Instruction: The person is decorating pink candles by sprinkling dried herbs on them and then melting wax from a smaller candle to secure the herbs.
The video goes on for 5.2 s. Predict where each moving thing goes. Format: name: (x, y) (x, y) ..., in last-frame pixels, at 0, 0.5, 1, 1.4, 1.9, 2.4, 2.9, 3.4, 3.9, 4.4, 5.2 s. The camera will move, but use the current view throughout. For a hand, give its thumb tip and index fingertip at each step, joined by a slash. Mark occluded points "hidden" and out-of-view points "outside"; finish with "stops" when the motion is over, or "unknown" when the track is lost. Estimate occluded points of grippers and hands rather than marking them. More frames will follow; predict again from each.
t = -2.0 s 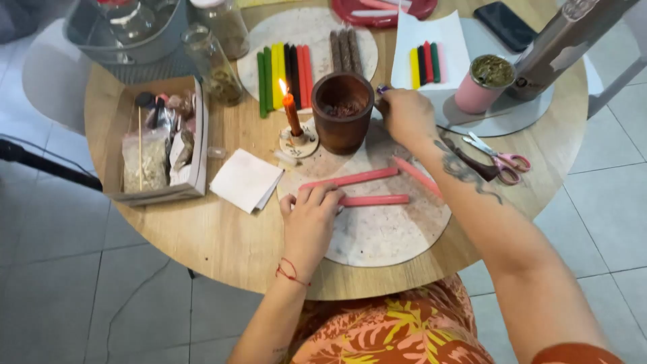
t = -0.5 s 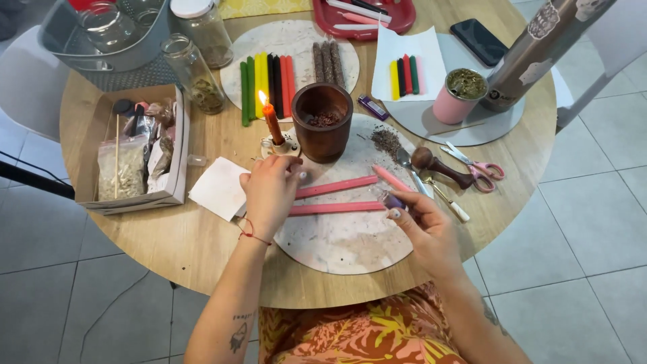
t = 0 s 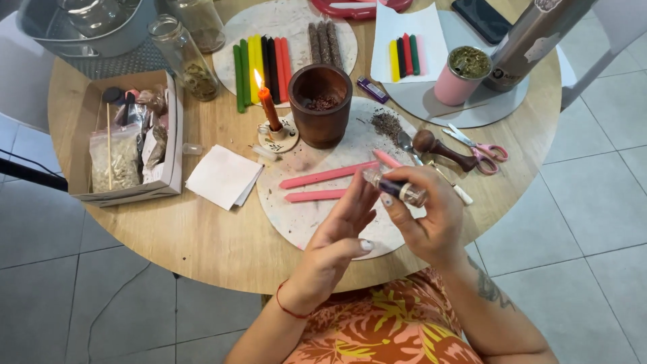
small glass oil bottle: (396, 188) (403, 187) (409, 191) (416, 179) (404, 185) (396, 191) (399, 205) (404, 200) (406, 185) (412, 150) (355, 144)
left hand: (369, 244)/(363, 172) (360, 243)/(369, 176) (358, 246)/(371, 176) (358, 241)/(371, 176) (358, 243)/(369, 177) (358, 250)/(371, 179) (357, 248)/(373, 176) (355, 248)/(372, 176) (359, 250)/(376, 180) (324, 237)/(332, 165) (292, 223)/(298, 182)
right hand: (390, 195)/(392, 175) (391, 192)/(392, 176) (400, 197)/(399, 181) (408, 180)/(410, 170) (393, 190)/(394, 178) (382, 198)/(385, 183) (382, 210)/(386, 197) (389, 207)/(393, 191) (389, 195)/(391, 183) (399, 155)/(405, 138) (375, 197)/(378, 181)

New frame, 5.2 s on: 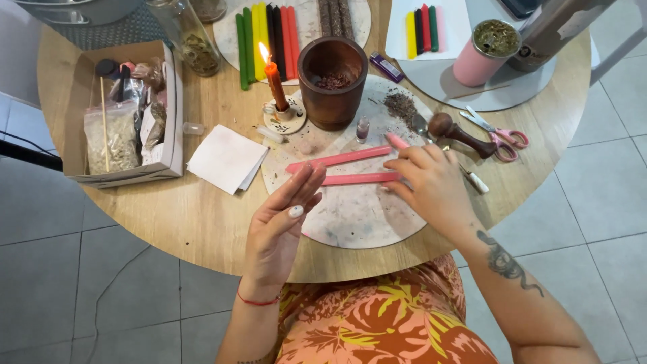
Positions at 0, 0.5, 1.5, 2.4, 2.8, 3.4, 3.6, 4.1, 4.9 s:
long pink candle: (350, 179) (326, 183) (360, 183) (366, 213) (382, 236) (351, 182) (330, 223) (382, 218) (390, 222)
left hand: (300, 213)/(307, 168) (369, 199)/(369, 179) (383, 229)/(402, 206) (324, 204)/(294, 207) (359, 231)/(347, 234) (385, 234)/(405, 206) (367, 233)/(370, 226) (312, 205)/(299, 206) (350, 215)/(309, 209)
right hand: (386, 185)/(390, 168) (376, 206)/(376, 196) (407, 218)/(405, 249) (428, 227)/(428, 214) (399, 238)/(405, 238) (399, 204)/(401, 239) (386, 228)/(402, 267) (444, 223)/(439, 210) (429, 218)/(426, 208)

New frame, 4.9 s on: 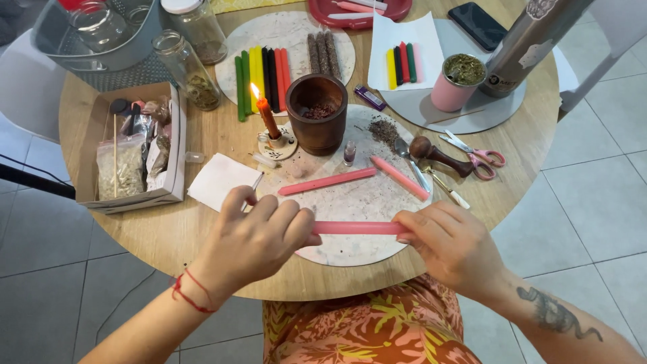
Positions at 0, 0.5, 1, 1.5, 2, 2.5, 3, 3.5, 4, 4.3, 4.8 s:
long pink candle: (339, 227) (319, 204) (329, 242) (337, 213) (317, 210) stops
small glass oil bottle: (349, 154) (349, 154) (349, 154) (349, 154) (341, 154) (358, 180) (361, 181) (360, 184) (367, 185) stops
left hand: (327, 230)/(289, 225) (358, 262)/(380, 229) (299, 231)/(282, 223) (299, 225)/(302, 212) (299, 238)/(290, 191) (329, 253)/(343, 192) (323, 250)/(339, 187) stops
right hand: (400, 231)/(398, 222) (381, 231)/(387, 267) (397, 246)/(407, 278) (385, 212)/(384, 205) (345, 168)/(341, 151) (350, 186)/(351, 171) (354, 187)/(356, 174) (350, 191)/(351, 178) (357, 191)/(361, 181) (361, 184)/(364, 174) (359, 187)/(364, 177)

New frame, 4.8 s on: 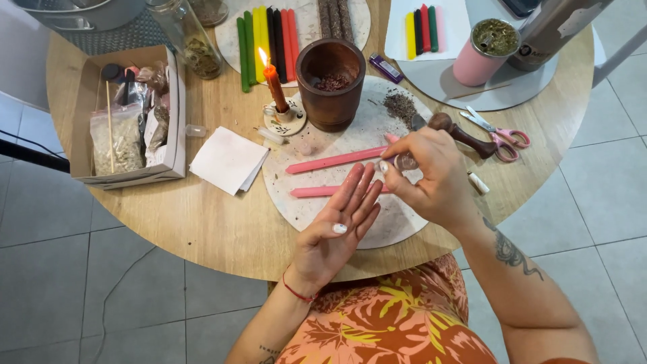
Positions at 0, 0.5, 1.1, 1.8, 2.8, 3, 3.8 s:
long pink candle: (338, 160) (338, 160) (338, 160) (338, 160) (350, 182) (336, 178) (367, 195)
small glass oil bottle: (400, 163) (391, 168) (401, 158) (370, 122) stops
left hand: (341, 237)/(360, 165) (343, 236)/(361, 167) (343, 236)/(362, 167) (287, 226)/(294, 161) (339, 182)/(359, 170) (377, 212)/(404, 201) (324, 199)/(312, 197)
right hand: (380, 167)/(386, 156) (372, 174)/(374, 163) (378, 167)/(382, 155) (372, 136)/(384, 109) (423, 199)/(401, 224) (408, 207)/(388, 232) (437, 203)/(428, 201)

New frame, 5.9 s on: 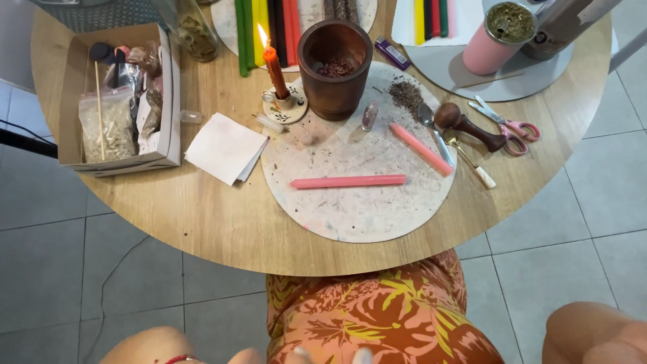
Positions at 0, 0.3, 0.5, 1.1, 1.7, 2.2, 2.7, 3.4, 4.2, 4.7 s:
long pink candle: hidden hidden (372, 186) (347, 155) stops
small glass oil bottle: (369, 117) (369, 117) (369, 117) (369, 117) (369, 117) (369, 117) (369, 117) (369, 117) (350, 150) (391, 94)
small translucent bottle cap: (308, 135) (308, 135) (308, 135) (308, 135) (308, 135) (308, 135) (308, 135) (308, 135) (330, 135) (404, 83)
white paper napkin: (225, 149) (225, 149) (225, 149) (225, 149) (225, 149) (213, 144) (218, 166) (202, 167) stops
gold spoon with white handle: (473, 165) (473, 165) (473, 165) (473, 165) (473, 165) (473, 165) (473, 165) (473, 165) (473, 165) (481, 145)

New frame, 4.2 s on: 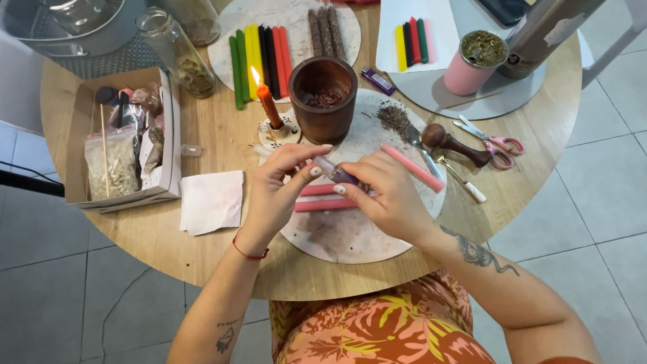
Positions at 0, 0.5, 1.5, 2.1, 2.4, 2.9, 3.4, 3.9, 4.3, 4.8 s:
long pink candle: (326, 189) (326, 189) (326, 189) (326, 189) (326, 189) (343, 181) (335, 164) stops
small glass oil bottle: (342, 177) (378, 122) (365, 124) stops
small translucent bottle cap: (322, 164) (389, 112) (372, 109) stops
gold spoon with white handle: (462, 180) (465, 165) (471, 135) (328, 96) (337, 80) (332, 95) (334, 75) (338, 96) (336, 93) (327, 184)
left hand: (327, 167)/(328, 148) (314, 156)/(305, 128) (280, 138)/(285, 140) (327, 208)/(325, 194) (331, 217)/(340, 201) (324, 203)/(332, 188) (326, 202)/(335, 189) (301, 205)/(311, 181) (303, 207)/(311, 183) (297, 206)/(304, 177)
right hand: (339, 184)/(336, 172) (369, 136)/(373, 117) (499, 153)/(502, 148) (360, 86)/(339, 88) (371, 68)/(361, 71) (361, 83)/(340, 89) (367, 67)/(358, 71) (384, 87)/(368, 86) (383, 89)/(363, 87) (347, 178)/(342, 177)

